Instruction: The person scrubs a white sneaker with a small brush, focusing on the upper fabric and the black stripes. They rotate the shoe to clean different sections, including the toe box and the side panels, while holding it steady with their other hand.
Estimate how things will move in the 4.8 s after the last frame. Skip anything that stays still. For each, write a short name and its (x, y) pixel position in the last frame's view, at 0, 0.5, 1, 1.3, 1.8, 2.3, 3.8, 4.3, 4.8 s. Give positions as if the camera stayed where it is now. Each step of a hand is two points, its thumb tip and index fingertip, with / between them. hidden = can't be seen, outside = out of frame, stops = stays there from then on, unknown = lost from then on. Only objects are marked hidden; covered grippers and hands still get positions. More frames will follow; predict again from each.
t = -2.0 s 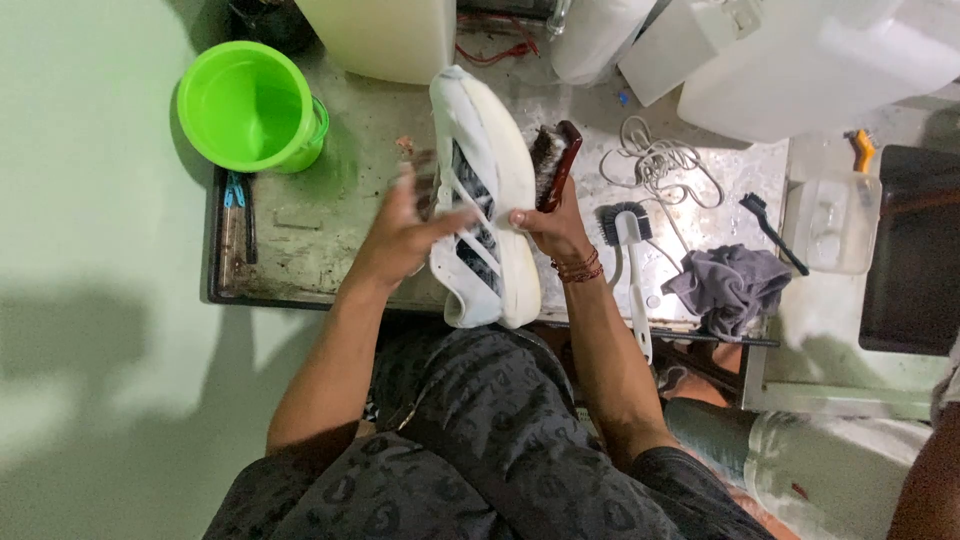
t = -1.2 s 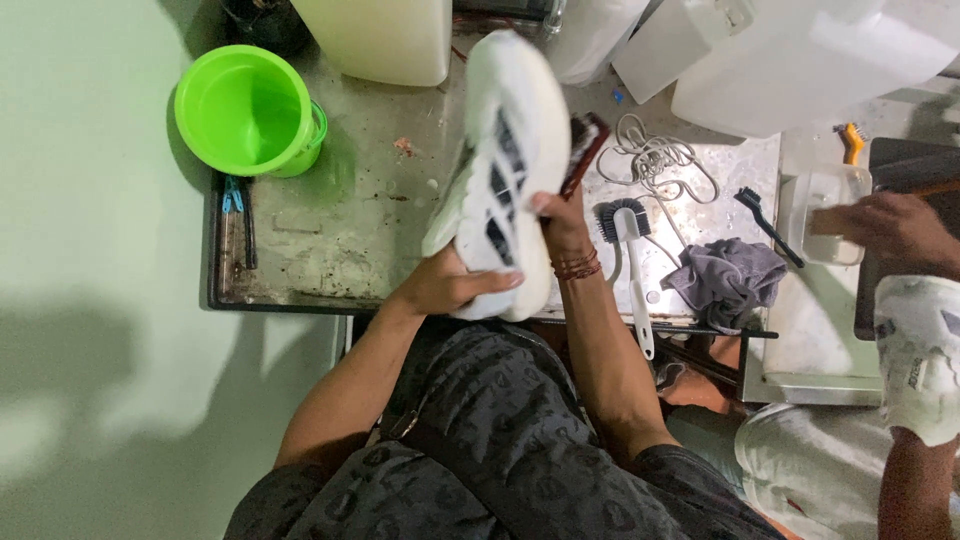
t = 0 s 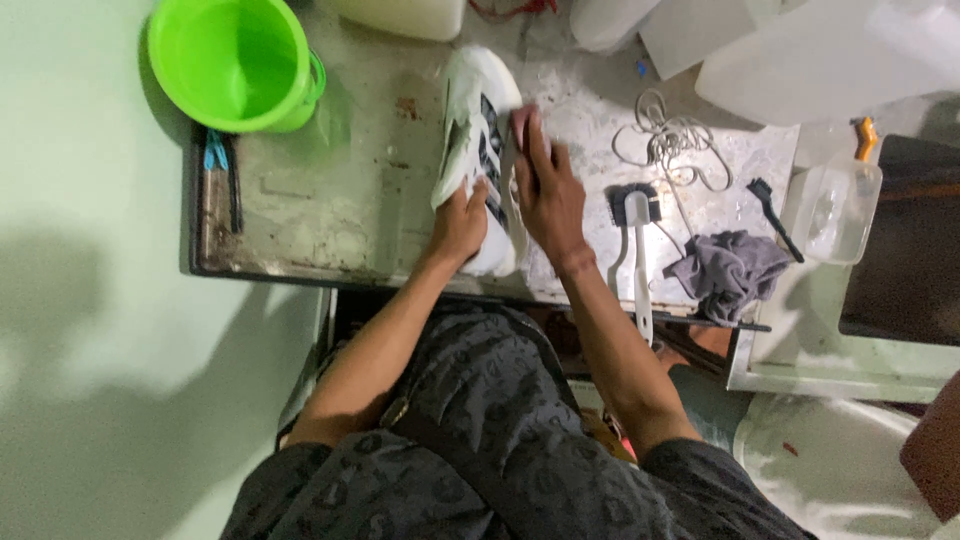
small reddish-brown wooden brush: (526, 138) (509, 180) (520, 144) (529, 143) (512, 179) (511, 195) (514, 191) (515, 169) (506, 189)
left hand: (481, 182)/(466, 165) (481, 184)/(461, 167) (470, 180)/(461, 166) (463, 186)/(470, 173) (488, 192)/(482, 197) (485, 187)/(482, 168) (488, 170)/(476, 153) (464, 171)/(457, 159) (468, 154)/(448, 142)
right hand: (523, 160)/(534, 115) (513, 205)/(506, 170) (534, 164)/(518, 131) (545, 167)/(529, 130) (518, 204)/(519, 165) (520, 215)/(517, 174) (519, 205)/(514, 171) (522, 190)/(519, 148) (518, 203)/(507, 169)

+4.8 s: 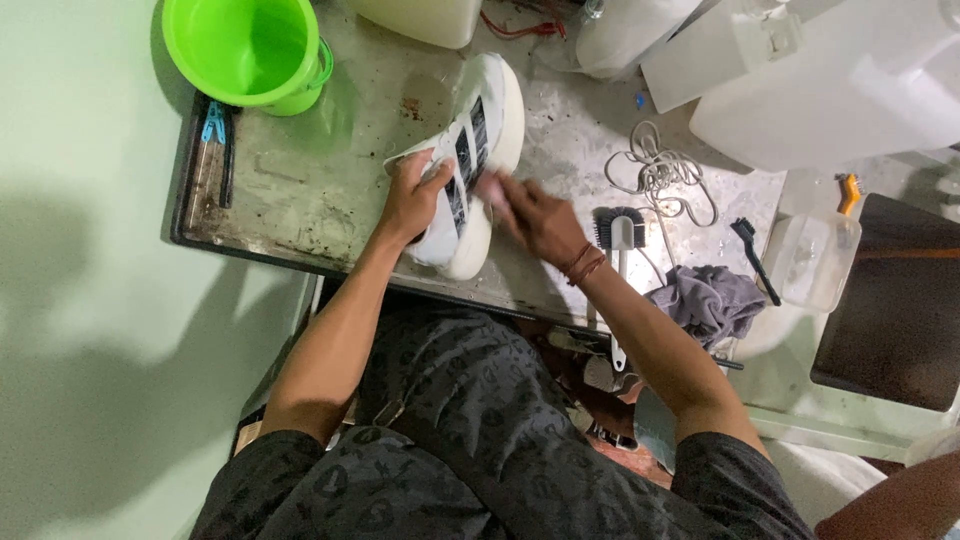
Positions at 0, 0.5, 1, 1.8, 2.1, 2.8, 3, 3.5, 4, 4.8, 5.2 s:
white sneaker with black stripes: (466, 162) (471, 159) (475, 161) (479, 162) (480, 164) (484, 162) (482, 162) (480, 166) (489, 157) (502, 145) (505, 143)
small reddish-brown wooden brush: (497, 195) (491, 210) (507, 176) (504, 193) (502, 208) (523, 164) (501, 218) (484, 244) (506, 176) (470, 210) (467, 217)
left hand: (462, 154)/(445, 143) (449, 151)/(445, 145) (463, 156)/(461, 165) (477, 150)/(472, 167) (469, 155)/(465, 180) (473, 154)/(465, 181) (467, 154)/(459, 182) (465, 153)/(458, 149) (496, 148)/(488, 135) (398, 140)/(477, 126) (394, 125)/(490, 114)
right hand: (508, 210)/(499, 176) (504, 226)/(487, 193) (524, 195)/(514, 156) (520, 204)/(504, 170) (515, 218)/(501, 185) (527, 188)/(527, 145) (512, 230)/(499, 198) (494, 260)/(478, 226) (508, 199)/(513, 158) (468, 231)/(478, 189) (466, 240)/(469, 201)

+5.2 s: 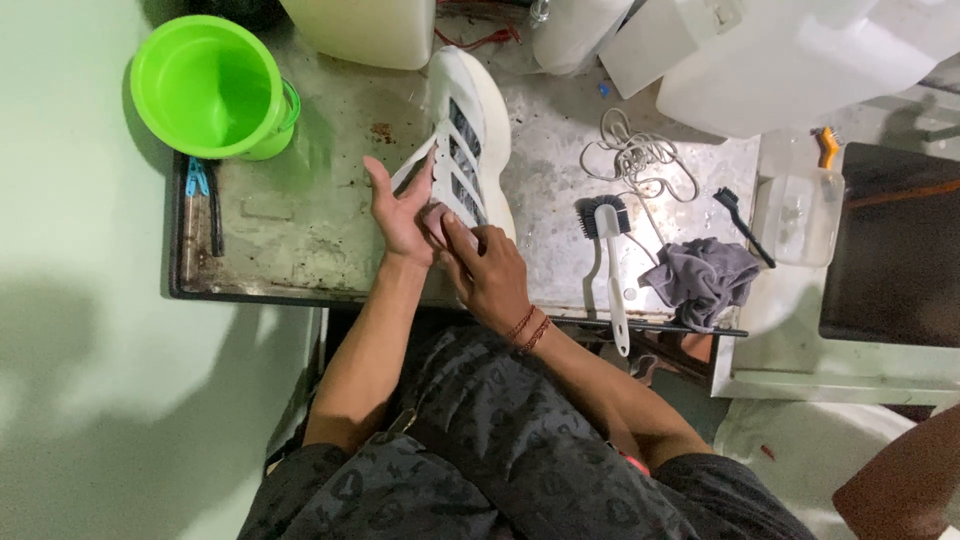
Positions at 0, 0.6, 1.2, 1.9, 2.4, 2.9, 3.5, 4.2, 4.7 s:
white sneaker with black stripes: (470, 156) (477, 137) (458, 144) (440, 159) (439, 155) (452, 134) (460, 149) (487, 143) (450, 139)
small reddish-brown wooden brush: (446, 233) (448, 156) (458, 177) (482, 224) (478, 191) (451, 171) (483, 226) (524, 194) (515, 225)
left hand: (359, 157)/(451, 131) (352, 168)/(446, 140) (344, 169)/(440, 135) (335, 175)/(419, 134) (359, 173)/(428, 141) (375, 168)/(425, 144) (369, 154)/(436, 127) (494, 180)/(490, 172) (469, 181)/(457, 166)
right hand: (448, 254)/(444, 217) (451, 180)/(447, 140) (463, 200)/(458, 160) (483, 244)/(487, 210) (477, 203)/(482, 172) (449, 190)/(449, 161) (485, 236)/(486, 212) (520, 219)/(522, 189) (510, 247)/(514, 218)

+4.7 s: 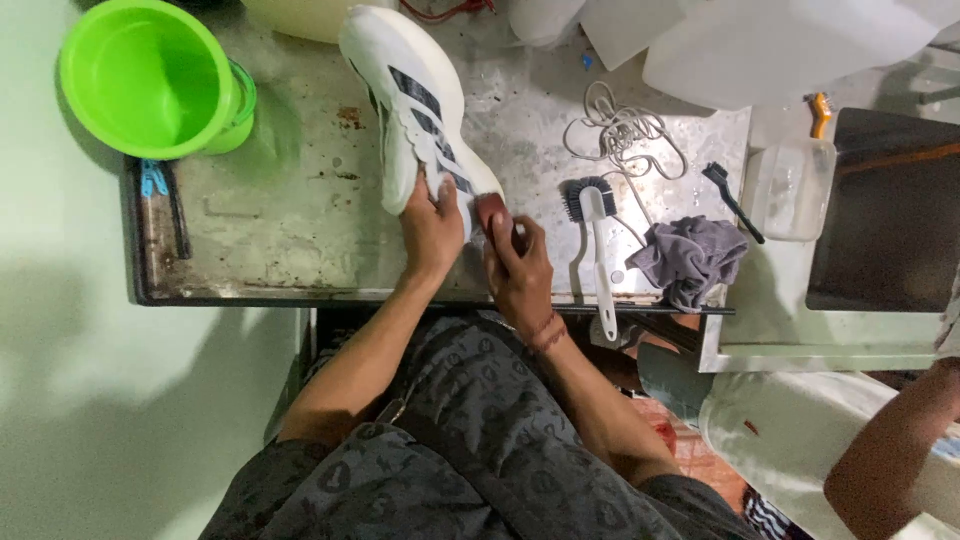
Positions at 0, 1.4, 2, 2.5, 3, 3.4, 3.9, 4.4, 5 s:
white sneaker with black stripes: (423, 132) (420, 130) (435, 124) (429, 139) (438, 146) (433, 139) (415, 127) (427, 127) (409, 133)
small reddish-brown wooden brush: (497, 222) (486, 227) (487, 203) (491, 227) (482, 180) (476, 173) (474, 240) (456, 194) (457, 238)
left hand: (446, 177)/(433, 160) (444, 176)/(422, 152) (450, 174)/(443, 155) (452, 190)/(432, 170) (461, 196)/(454, 179) (457, 191)/(452, 177) (423, 160)/(427, 138) (418, 179)/(448, 159) (321, 190)/(395, 133)
right hand: (493, 244)/(494, 215) (482, 250)/(489, 218) (479, 225)/(487, 195) (484, 251)/(492, 221) (474, 206)/(482, 176) (474, 200)/(477, 171) (469, 264)/(475, 236) (449, 217)/(457, 186) (462, 257)/(457, 236)

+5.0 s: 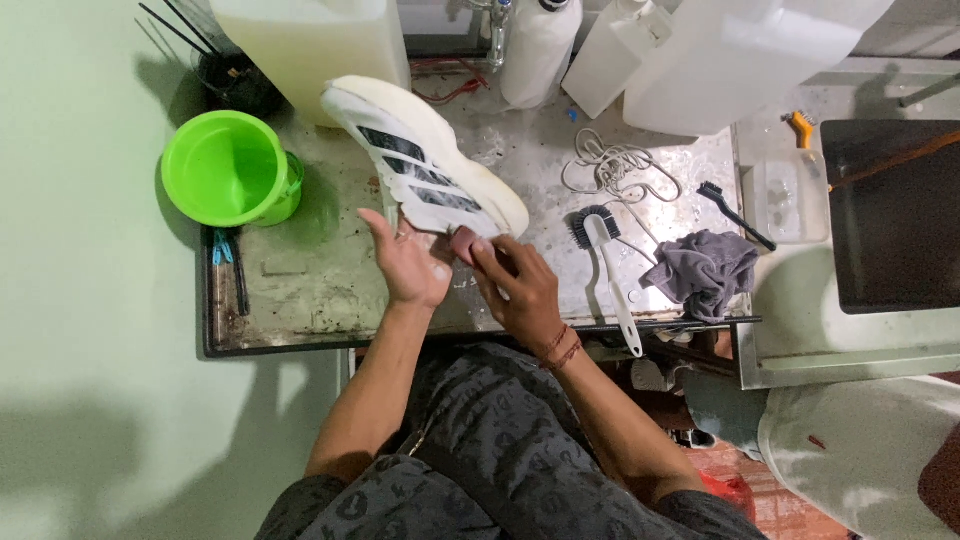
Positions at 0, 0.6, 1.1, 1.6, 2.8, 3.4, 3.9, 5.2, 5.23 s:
white sneaker with black stripes: (425, 168) (444, 185) (418, 192) (382, 182) (364, 174) (351, 170) (343, 162) (377, 171) (379, 171)
small reddish-brown wooden brush: (473, 251) (512, 238) (528, 219) (532, 217) (484, 207) (486, 210) (502, 208) (512, 222) (512, 219)
left hand: (358, 219)/(414, 172) (430, 203)/(432, 189) (500, 237)/(485, 209) (485, 221)/(463, 182) (452, 206)/(450, 170) (422, 202)/(458, 180) (383, 194)/(405, 153) (372, 191)/(435, 174) (381, 195)/(442, 187)
right hand: (479, 268)/(472, 247) (514, 255)/(521, 223) (525, 231)/(521, 212) (532, 229)/(524, 221) (487, 226)/(470, 208) (490, 226)/(473, 209) (500, 226)/(490, 210) (509, 238)/(500, 224) (506, 236)/(495, 222)

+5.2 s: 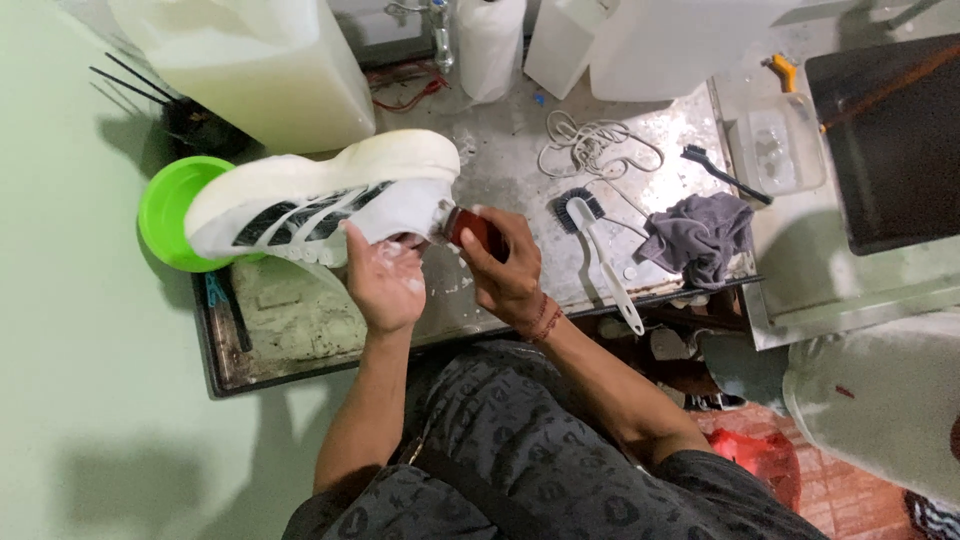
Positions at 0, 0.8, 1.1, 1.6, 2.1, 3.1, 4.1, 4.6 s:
white sneaker with black stripes: (327, 202) (312, 222) (319, 221) (272, 230) (290, 214) (281, 236) (323, 228) (326, 214)
small reddish-brown wooden brush: (468, 228) (447, 224) (433, 233) (459, 210) (456, 227) (475, 208) (438, 237) (466, 217)
left hand: (335, 226)/(394, 207) (414, 268)/(412, 247) (424, 249)/(438, 244) (362, 239)/(406, 210) (375, 241)/(391, 211) (362, 244)/(423, 236) (401, 246)/(357, 212) (373, 227)/(356, 205)
right hand: (467, 246)/(450, 235) (455, 241)/(435, 230) (446, 243)/(414, 236) (465, 226)/(444, 210) (479, 301)/(438, 236) (476, 233)/(458, 212) (438, 263)/(412, 250) (470, 235)/(457, 220)

